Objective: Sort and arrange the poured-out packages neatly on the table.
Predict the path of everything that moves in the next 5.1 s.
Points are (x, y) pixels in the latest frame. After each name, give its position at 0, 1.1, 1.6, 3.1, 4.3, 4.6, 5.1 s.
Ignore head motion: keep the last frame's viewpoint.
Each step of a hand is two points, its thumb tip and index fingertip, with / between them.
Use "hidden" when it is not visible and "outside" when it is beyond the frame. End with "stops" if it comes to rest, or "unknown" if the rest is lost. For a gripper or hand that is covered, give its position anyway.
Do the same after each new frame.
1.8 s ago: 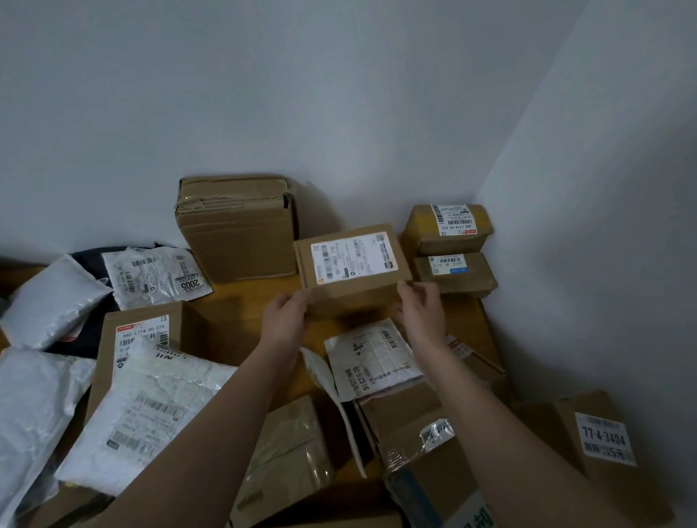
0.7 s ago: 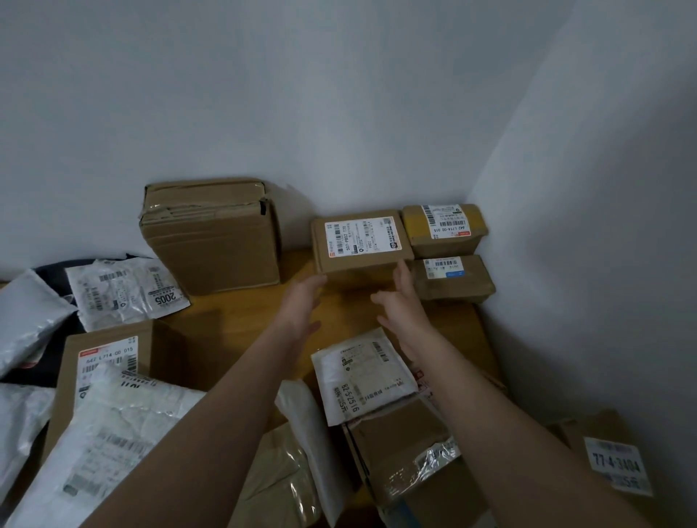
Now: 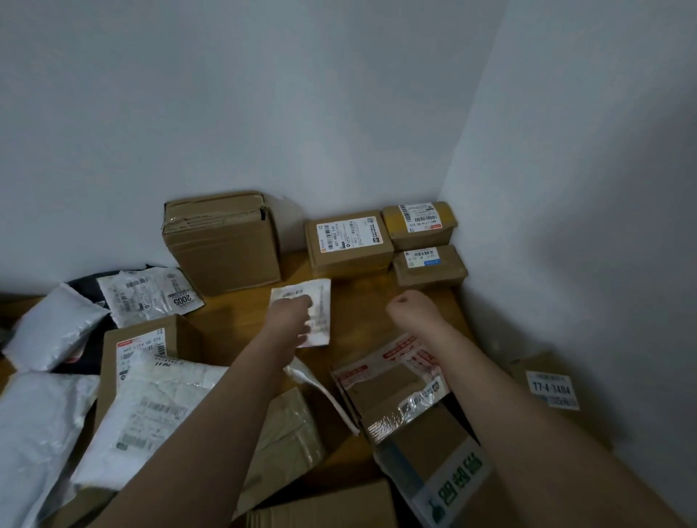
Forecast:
small white envelope: (303, 311) (292, 321) stops
flat brown box with red-printed tape: (390, 383) (371, 341) (376, 344) (440, 330) (444, 335) (451, 335) (451, 335)
brown box with 77-4-3404 sticker: (553, 397) (553, 397) (553, 397) (553, 397) (553, 397) (531, 440) (481, 439)
left hand: (309, 302)/(310, 305) (303, 325)/(316, 340) (317, 326)/(330, 333) (336, 337)/(352, 347) (378, 357)/(390, 361) (392, 380)/(401, 382) (411, 386)/(417, 391)
right hand: (391, 308)/(390, 311) (445, 293)/(433, 315) (416, 316)/(412, 328) (401, 347)/(396, 342) (468, 325)/(463, 326) (503, 366)/(511, 368) (490, 393)/(494, 406)

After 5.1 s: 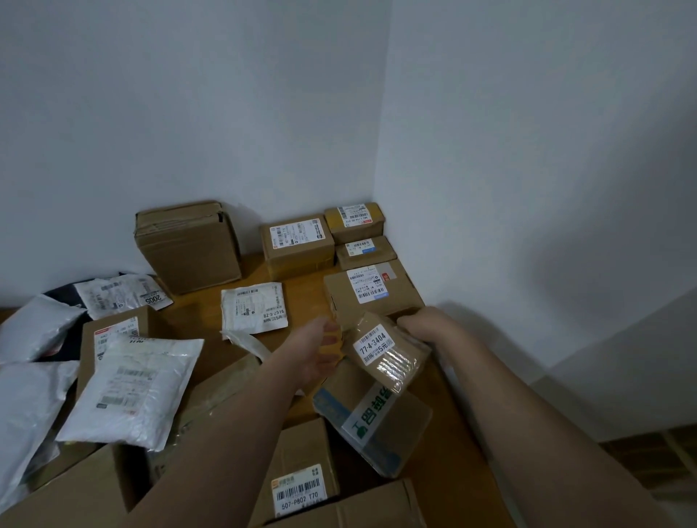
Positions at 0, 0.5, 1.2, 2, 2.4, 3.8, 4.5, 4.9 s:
brown box with 77-4-3404 sticker: (387, 352) (385, 351) (423, 341) (431, 351) stops
box with green and blue tape: (372, 416) (372, 416) (372, 416) (372, 416) (372, 415) (317, 368) (311, 382) (308, 382)
left hand: (335, 321)/(343, 328) (342, 309)/(354, 321) (372, 314)/(376, 336) (330, 340)/(329, 353) (332, 361)/(328, 379) (285, 369)/(291, 374) (283, 358)/(293, 361) (283, 371)/(293, 379)
right hand: (393, 321)/(399, 332) (400, 338)/(400, 351) (428, 293)/(436, 305) (357, 342)/(366, 331) (354, 369)/(364, 364) (348, 365)/(357, 359) (366, 371)/(371, 381) (352, 370)/(355, 370)

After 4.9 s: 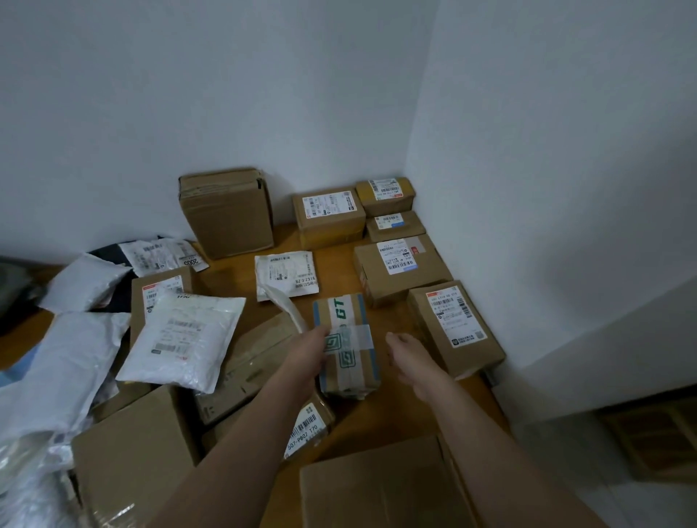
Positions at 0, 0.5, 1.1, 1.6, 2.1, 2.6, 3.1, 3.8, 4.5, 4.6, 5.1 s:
box with green and blue tape: (346, 343) (368, 345) (381, 346) (394, 334) stops
thin white mailer with barcode labels: (285, 307) (285, 307) (285, 307) (285, 307) (285, 307) (291, 315) (318, 312) stops
long brown box with white label: (381, 487) (381, 487) (381, 487) (381, 487) (381, 487) (381, 487) (381, 487) (382, 483) (395, 427) (408, 439) (404, 435)
left hand: (327, 329)/(337, 336) (322, 332)/(332, 337) (350, 336)/(356, 341) (366, 322)/(375, 328) (303, 338)/(311, 342) (243, 370)/(252, 369) (271, 360)/(279, 362) (308, 441)/(314, 438) (307, 440)/(318, 438) (310, 453)/(321, 450) (339, 467)/(351, 469)
right hand: (388, 334)/(388, 336) (401, 339)/(412, 344) (406, 329)/(401, 337) (414, 320)/(415, 308) (375, 344)/(367, 336) (298, 370)/(299, 341) (345, 355)/(338, 350) (415, 427)/(420, 429) (486, 378)/(474, 386) (492, 387)/(486, 403) (486, 414)/(484, 401)

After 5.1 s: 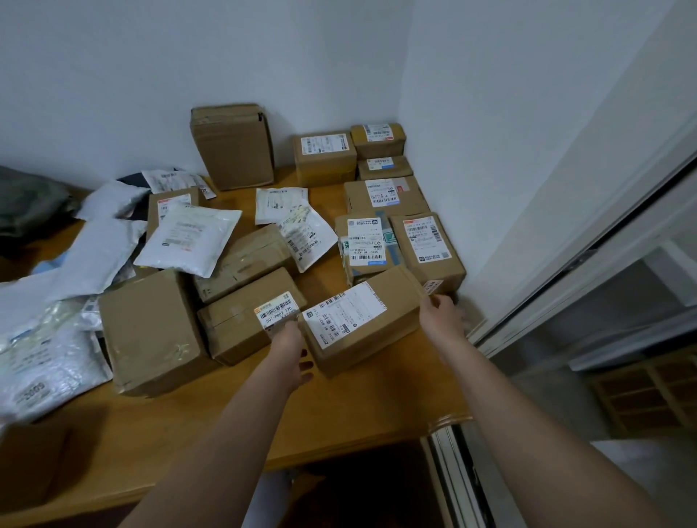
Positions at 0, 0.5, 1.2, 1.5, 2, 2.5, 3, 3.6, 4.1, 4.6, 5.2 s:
long brown box with white label: (363, 318) (379, 330) (405, 350) (416, 356) (445, 349) (475, 332) stops
brown box with 507-P802 sticker: (251, 315) (251, 315) (251, 315) (251, 315) (251, 315) (251, 315) (251, 315) (251, 315) (251, 315) (257, 316) (280, 322)
left hand: (301, 324)/(313, 333) (310, 316)/(327, 322) (346, 315)/(359, 319) (363, 314)/(361, 326) (419, 314)/(425, 339) (371, 324)/(394, 337) (346, 328)/(364, 334) (328, 299)/(341, 304) (247, 265)/(251, 270) (217, 273)/(217, 276) (244, 275)/(244, 280)
right hand: (428, 296)/(433, 294) (438, 280)/(442, 301) (430, 301)/(434, 313) (439, 306)/(450, 329) (469, 302)/(474, 315) (396, 334)/(388, 324) (393, 346)/(407, 316) (370, 323)/(374, 314) (305, 286)/(312, 273) (292, 306)/(296, 294) (323, 296)/(322, 286)

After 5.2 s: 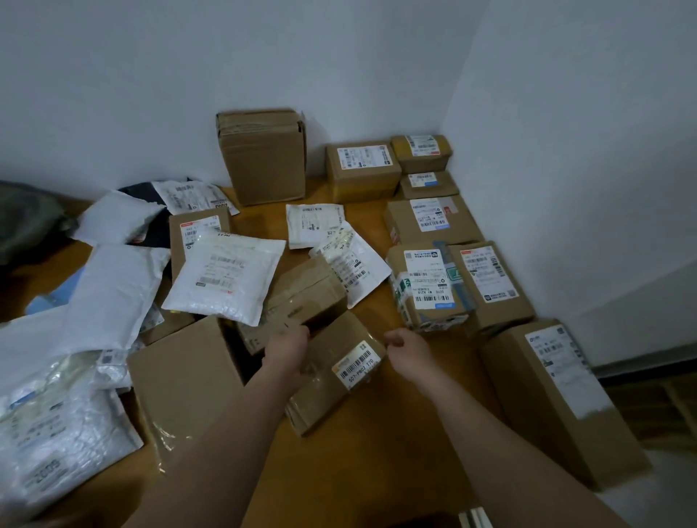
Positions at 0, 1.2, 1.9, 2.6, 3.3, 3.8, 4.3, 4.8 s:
small white envelope: (314, 224) (314, 224) (314, 224) (314, 224) (317, 239) (315, 257) stops
thin white mailer with barcode labels: (352, 263) (352, 263) (348, 272) (345, 274) (349, 284) stops
narrow brown box wrapped in clear tape: (296, 299) (298, 302) (301, 318) stops
large worn cardboard box: (262, 156) (262, 156) (262, 156) (262, 156) (262, 156) (261, 153) (272, 162) (297, 208)
left hand: (305, 330)/(301, 332) (267, 314)/(261, 319) (312, 243)/(308, 248) (313, 235)/(304, 243) (295, 204)/(288, 196) (255, 160)/(237, 127) (251, 171)/(259, 164) (256, 189)/(255, 184)
right hand: (391, 349)/(385, 333) (325, 270)/(329, 264) (350, 245)/(351, 234) (334, 230)/(339, 226) (327, 219)/(329, 223) (301, 172)/(290, 136) (317, 200)/(317, 185) (352, 208)/(354, 209)

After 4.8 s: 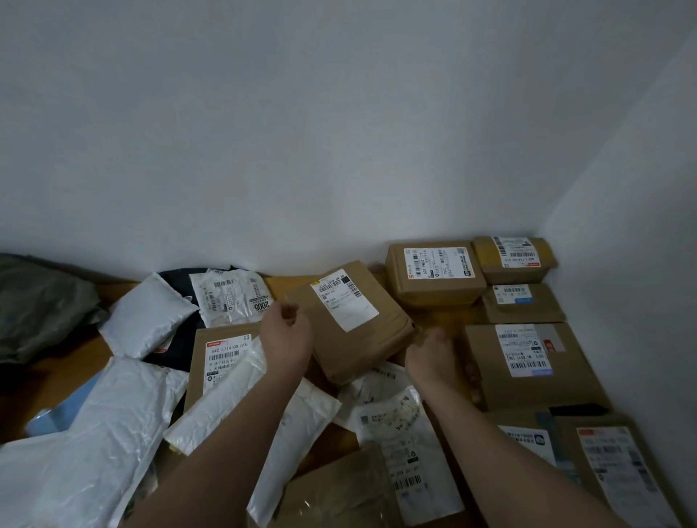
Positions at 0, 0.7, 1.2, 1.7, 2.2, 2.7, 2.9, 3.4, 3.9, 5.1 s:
large worn cardboard box: (348, 320) (327, 302) (334, 290) (342, 292) stops
left hand: (299, 314)/(300, 305) (316, 325)/(279, 334) (342, 323)/(351, 325) (348, 337)/(354, 328) (332, 360)/(341, 363) (288, 445)/(293, 437) (280, 484)/(280, 472) outside outside outside
right hand: (420, 339)/(422, 337) (369, 311)/(381, 283) (366, 317)/(383, 291) (393, 332)/(396, 310) (409, 367)/(405, 349) (416, 430)/(405, 433) (416, 471)/(406, 477) outside outside outside

